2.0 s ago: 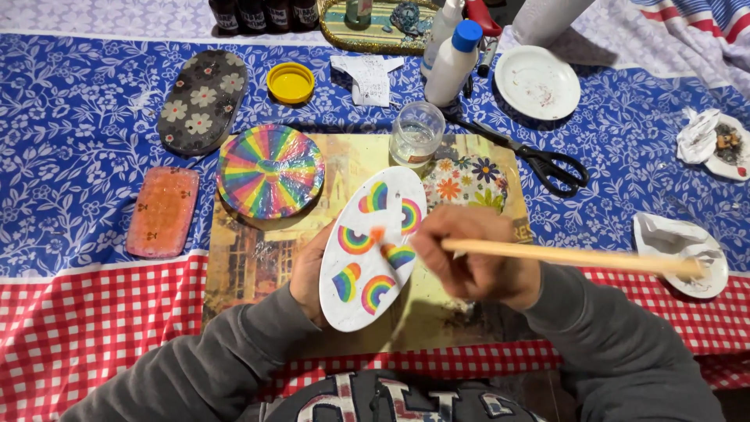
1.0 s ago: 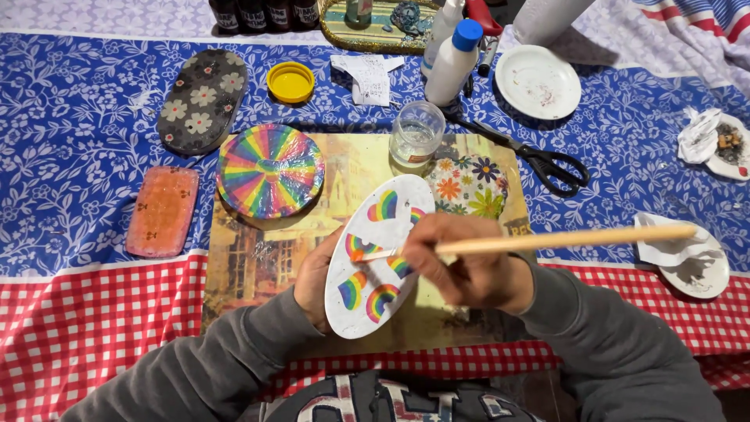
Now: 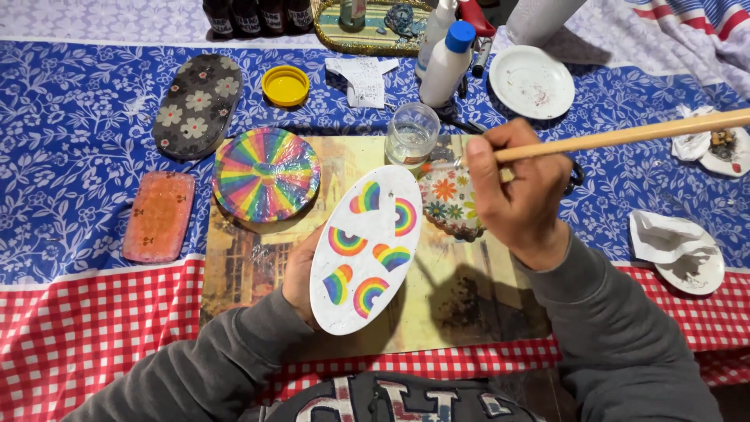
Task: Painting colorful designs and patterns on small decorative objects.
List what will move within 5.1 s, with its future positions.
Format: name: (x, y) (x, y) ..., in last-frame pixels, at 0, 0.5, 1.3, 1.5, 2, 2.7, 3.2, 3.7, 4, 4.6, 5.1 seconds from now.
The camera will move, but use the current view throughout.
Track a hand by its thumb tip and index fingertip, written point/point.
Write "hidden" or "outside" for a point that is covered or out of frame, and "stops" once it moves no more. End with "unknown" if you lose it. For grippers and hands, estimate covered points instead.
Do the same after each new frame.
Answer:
white oval dish with rainbow designs: (366, 250) (364, 249) (364, 255) (365, 255) (366, 256) (370, 259) (370, 257) (371, 258) (372, 259) stops
wooden paintbrush with orange bristles: (592, 141) (561, 85) (532, 22) (477, 41) (581, 43) (529, 12) outside outside outside outside (542, 116)
white bottle with blue cap: (446, 67) (446, 67) (446, 67) (446, 67) (529, 73) (494, 93) stops
clear glue bottle with nozzle: (435, 38) (435, 38) (435, 38) (435, 38) (435, 38) (435, 38) (420, 15) (428, 64) stops
left hand: (333, 222)/(375, 220) (334, 222)/(377, 220) (338, 231)/(367, 224) (338, 229)/(369, 223) (338, 226)/(380, 225) (343, 232)/(373, 226) (343, 229)/(378, 226) (344, 229)/(380, 226) (340, 231)/(372, 225) (343, 231)/(385, 229) (347, 236)/(384, 231)
right hand: (476, 138)/(484, 153) (498, 84)/(495, 99) outside (432, 66)/(477, 33) (534, 60)/(591, 32) (484, 47)/(526, 3) outside (438, 23)/outside outside outside (525, 117)/(524, 110)

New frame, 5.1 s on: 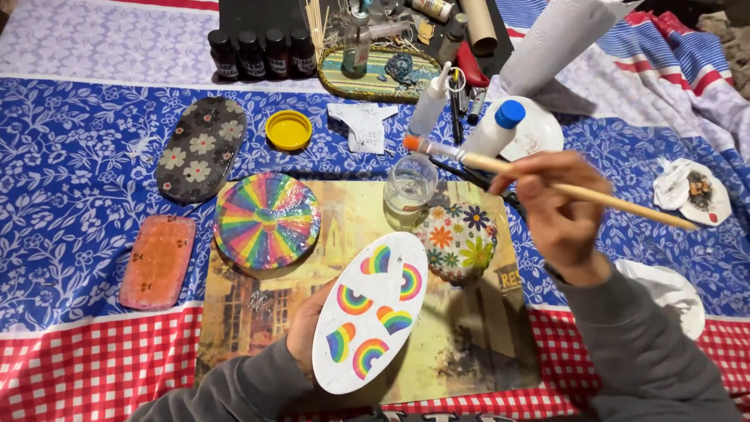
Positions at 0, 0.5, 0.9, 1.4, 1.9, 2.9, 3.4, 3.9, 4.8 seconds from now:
white oval dish with rainbow designs: (370, 312) (370, 315) (370, 316) (372, 316) (372, 316) (365, 297) (369, 297) (360, 293) (380, 319)
wooden paintbrush with orange bristles: (548, 184) (452, 180) (445, 185) (439, 180) (439, 169) stops
left hand: (344, 282)/(382, 275) (344, 284)/(386, 281) (342, 283)/(383, 282) (345, 285)/(385, 282) (346, 283)/(387, 279) (341, 261)/(384, 258) (342, 267)/(379, 256) (332, 266)/(375, 259) (351, 286)/(394, 275)
right hand: (528, 177)/(526, 169) (469, 173)/(463, 181) (476, 170)/(458, 180) (469, 170)/(453, 174) (469, 203)/(460, 219) (423, 35)/(404, 38) (425, 19)/(429, 26) unknown

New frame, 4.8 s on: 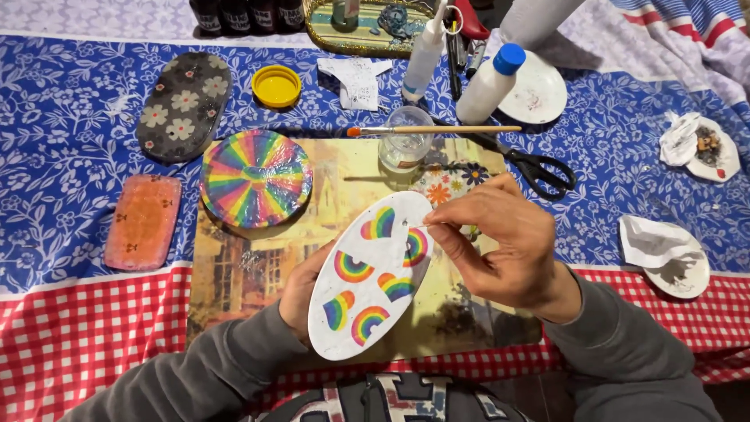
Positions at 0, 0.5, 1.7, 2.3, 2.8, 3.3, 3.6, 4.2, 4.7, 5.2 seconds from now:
wooden toothpick: (422, 226) (416, 225) (404, 228) (412, 227) (408, 229) (417, 228) (415, 232) (414, 228) stops
right hand: (434, 224)/(437, 219) (422, 226)/(427, 221) (412, 233)/(415, 224) (418, 230)/(425, 220) (416, 232)/(419, 226) (428, 229)/(435, 217) (421, 232)/(430, 219) (417, 224)/(432, 224) (425, 232)/(427, 223) (419, 231)/(419, 222)

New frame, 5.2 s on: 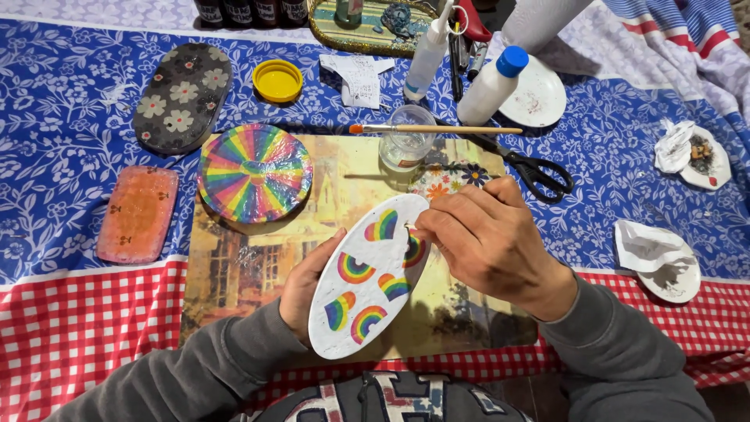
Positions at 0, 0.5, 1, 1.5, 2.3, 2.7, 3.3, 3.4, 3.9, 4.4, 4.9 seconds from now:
wooden toothpick: (412, 227) (410, 225) (409, 224) (413, 228) (420, 221) (420, 223) (428, 228) (426, 228) (416, 229) (410, 230) (417, 226)
right hand: (422, 230)/(423, 222) (414, 222)/(429, 221) (431, 230)/(421, 215) (415, 225)/(435, 234) (429, 213)/(436, 219) (427, 222)/(437, 226) (438, 230)/(452, 232) (436, 231)/(450, 231) (422, 239)/(432, 230) (416, 238)/(418, 232) (430, 225)/(435, 220)

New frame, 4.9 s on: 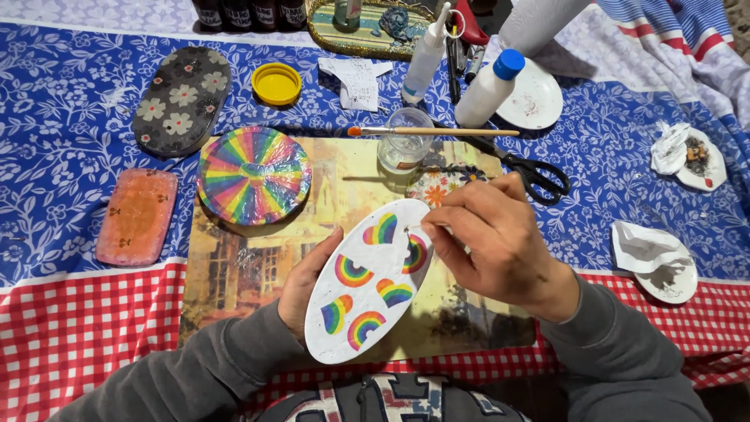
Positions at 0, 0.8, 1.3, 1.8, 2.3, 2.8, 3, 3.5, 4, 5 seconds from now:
white oval dish with rainbow designs: (369, 281) (367, 278) (370, 280) (367, 280) (369, 283) (370, 283) (369, 285) (369, 282) (367, 275) (351, 258)
wooden toothpick: (416, 226) (409, 229) (411, 232) (410, 231) (418, 231) (415, 234) (410, 237) (411, 235) (540, 202) hidden
left hand: (337, 229)/(393, 242) (336, 229)/(391, 242) (337, 231)/(392, 244) (337, 230)/(393, 241) (336, 229)/(395, 246) (335, 230)/(395, 245) (336, 233)/(394, 247) (335, 230)/(392, 244) (332, 229)/(386, 240) (317, 226)/(365, 224)
right hand: (428, 225)/(433, 221) (418, 231)/(420, 223) (417, 238)/(426, 231) (415, 237)/(420, 232) (425, 229)/(433, 227) (422, 233)/(429, 228) (415, 244)/(419, 237) (417, 238)/(423, 232) (555, 175)/(556, 182) (482, 143)/(458, 156)

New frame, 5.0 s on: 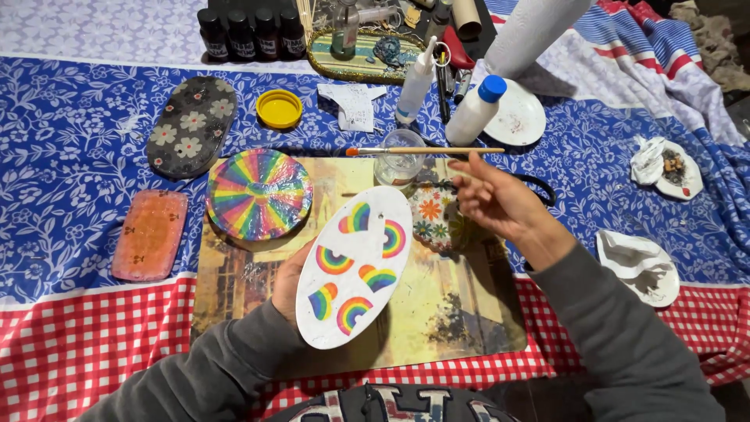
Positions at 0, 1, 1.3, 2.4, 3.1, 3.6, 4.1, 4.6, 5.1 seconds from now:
wooden paintbrush with orange bristles: (425, 150) (522, 193) (500, 270) (491, 131) (494, 130) (492, 131) (492, 131) (485, 135) (487, 136)
left hand: (322, 236)/(367, 233) (323, 230)/(369, 226) (326, 227)/(370, 222) (337, 240)/(377, 241) stops
right hand: (474, 156)/(453, 169) (513, 198)/(502, 194) (479, 273)/(474, 259) (467, 131)/(474, 130) (506, 114)/(501, 127) (496, 124)/(491, 130) (497, 119)/(495, 132) (490, 128)/(481, 131) (492, 123)/(486, 137)

